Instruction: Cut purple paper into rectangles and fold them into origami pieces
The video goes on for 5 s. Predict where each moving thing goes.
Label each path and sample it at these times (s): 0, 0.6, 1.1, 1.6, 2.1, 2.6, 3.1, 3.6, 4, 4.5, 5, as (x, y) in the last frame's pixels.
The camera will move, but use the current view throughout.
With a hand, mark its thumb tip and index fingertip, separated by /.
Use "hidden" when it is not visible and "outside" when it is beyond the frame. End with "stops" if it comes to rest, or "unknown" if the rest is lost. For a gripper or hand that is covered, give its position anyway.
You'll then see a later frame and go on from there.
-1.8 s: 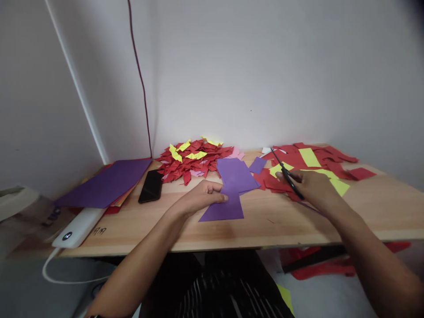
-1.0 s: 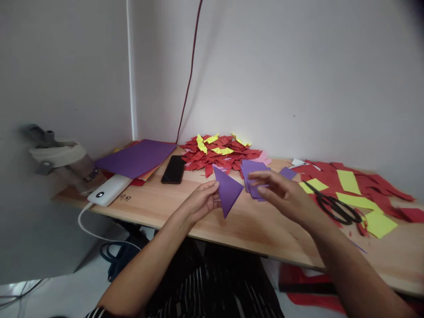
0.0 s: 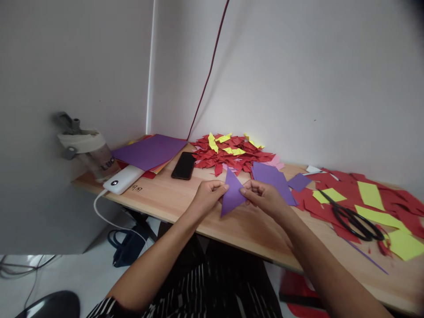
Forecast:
folded purple paper triangle: (233, 192) (230, 191) (231, 183) (234, 184) (234, 185) (234, 187) (233, 187) (232, 188) (228, 183) (229, 183) (234, 183)
left hand: (233, 187)/(228, 197) (228, 191)/(225, 193) (230, 190)/(229, 194) (235, 193)/(238, 189) (232, 194)/(239, 194) (232, 192)/(234, 200) (235, 194)/(234, 201) (232, 194)/(232, 203) (227, 188)/(227, 197) (226, 187)/(225, 197) (229, 186)/(229, 194)
right hand: (239, 190)/(244, 196) (243, 188)/(240, 185) (240, 190)/(242, 193) (241, 187)/(247, 195) (240, 189)/(249, 198) (240, 189)/(248, 198) (240, 189)/(248, 198) (239, 189)/(248, 199) (243, 184)/(246, 192) (241, 187)/(245, 191) (240, 186)/(242, 195)

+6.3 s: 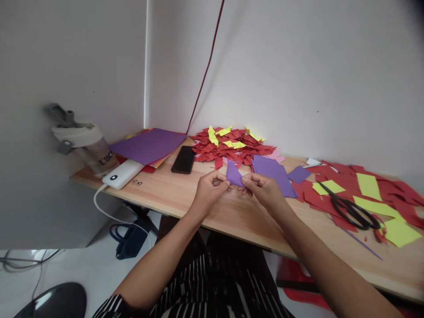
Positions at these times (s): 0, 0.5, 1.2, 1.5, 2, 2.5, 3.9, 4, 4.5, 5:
folded purple paper triangle: (234, 176) (231, 177) (231, 177) (235, 178) (236, 180) (231, 178) (243, 191) (244, 191) (244, 190) (241, 185)
left hand: (233, 182)/(226, 184) (230, 182)/(224, 186) (231, 182)/(223, 185) (233, 185)/(225, 187) (234, 187)/(230, 185) (230, 183)/(227, 193) (238, 192)/(230, 202) (238, 192)/(229, 202) (240, 189)/(233, 201) (236, 188)/(230, 198)
right hand: (241, 178)/(241, 188) (239, 180)/(239, 189) (238, 181)/(240, 191) (232, 188)/(236, 193) (233, 191)/(237, 195) (234, 187)/(240, 195) (235, 186)/(239, 190) (236, 185)/(240, 190) (240, 180)/(246, 189) (235, 184)/(242, 193)

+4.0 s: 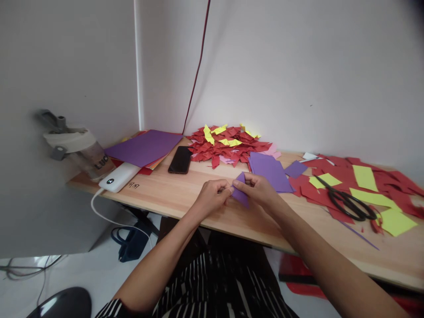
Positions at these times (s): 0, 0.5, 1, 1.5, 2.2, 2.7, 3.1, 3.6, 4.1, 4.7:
folded purple paper triangle: (240, 189) (241, 188) (237, 183) (235, 179) (229, 178) (225, 178) (225, 185) (222, 185) (225, 185) (229, 185)
left hand: (234, 190)/(226, 201) (236, 187)/(230, 199) (232, 186)/(227, 197) (229, 183)/(225, 194) (229, 180)/(226, 189) (223, 177)/(223, 187) (223, 176)/(222, 183) (217, 173)/(216, 183) (221, 174)/(221, 182) (227, 178)/(228, 184)
right hand: (232, 183)/(237, 188) (236, 178)/(242, 187) (231, 182)/(239, 190) (229, 186)/(239, 195) (230, 187)/(241, 197) (229, 187)/(241, 197) (229, 194)/(243, 203) (229, 195)/(238, 205) (232, 199)/(226, 199) (224, 193)/(231, 203)

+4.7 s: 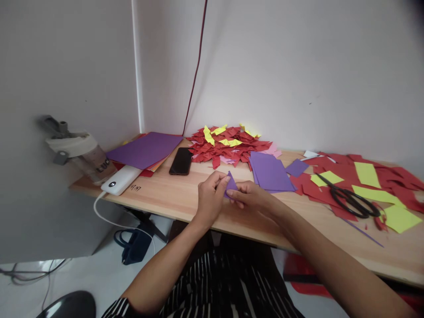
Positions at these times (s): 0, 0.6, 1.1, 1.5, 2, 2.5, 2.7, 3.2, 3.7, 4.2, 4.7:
folded purple paper triangle: (230, 185) (227, 186) (233, 199) (234, 202) (234, 200) (233, 200) (234, 200) (234, 194) (234, 182) stops
left hand: (228, 178)/(229, 184) (224, 177)/(226, 184) (233, 185)/(236, 187) (235, 188)/(238, 191) (234, 187)/(237, 192) (235, 187)/(235, 191) (235, 186)/(235, 190) (233, 183)/(228, 192) (228, 181)/(225, 194) stops
right hand: (226, 193)/(233, 203) (228, 197)/(236, 207) (237, 180)/(236, 181) (237, 181)/(239, 185) (237, 181)/(239, 185) (247, 168)/(250, 177) (243, 172)/(246, 181) (231, 188)/(243, 194) (232, 185)/(241, 195) (234, 182)/(242, 194) (231, 187)/(236, 196)

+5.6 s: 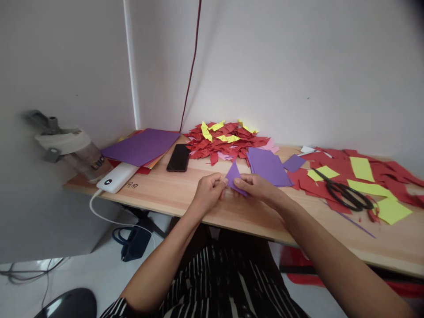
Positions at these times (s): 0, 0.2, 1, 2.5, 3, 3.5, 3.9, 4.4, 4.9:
folded purple paper triangle: (235, 178) (241, 186) (242, 188) (241, 187) (237, 187) (230, 190) (228, 186) (223, 184) (231, 185)
left hand: (228, 180)/(223, 192) (235, 186)/(227, 197) (238, 187)/(230, 197) (232, 187)/(225, 199) (229, 184)/(225, 195) (227, 181)/(226, 187) (224, 177)/(223, 183) (220, 175)/(218, 182) (227, 180)/(227, 184)
right hand: (231, 182)/(237, 193) (229, 185)/(238, 192) (237, 170)/(249, 184) (230, 181)/(234, 184) (233, 174)/(241, 185) (231, 178)/(235, 186) (232, 177)/(241, 185) (232, 179)/(244, 187) (236, 175)/(241, 183)

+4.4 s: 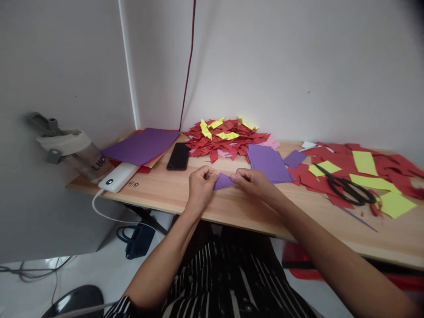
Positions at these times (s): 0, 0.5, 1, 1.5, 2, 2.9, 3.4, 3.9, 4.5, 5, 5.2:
folded purple paper triangle: (223, 181) (231, 182) (236, 184) (239, 181) (239, 182) (243, 183) (243, 182) (243, 183) (240, 184) (232, 179) (229, 177)
left hand: (220, 172)/(218, 179) (227, 177)/(227, 181) (231, 181)/(230, 188) (230, 180)/(225, 191) (230, 181)/(227, 190) (232, 180)/(226, 192) (234, 179)/(228, 190) (235, 179)/(227, 190) (236, 181)/(230, 193) (234, 183)/(229, 189) (229, 181)/(227, 187)
right hand: (232, 176)/(244, 184) (235, 172)/(241, 180) (236, 171)/(241, 179) (240, 167)/(247, 176) (239, 169)/(245, 177) (242, 166)/(239, 174) (241, 169)/(231, 173) (242, 171)/(230, 174) (238, 175)/(238, 178) (236, 175)/(236, 178) (240, 170)/(235, 167)

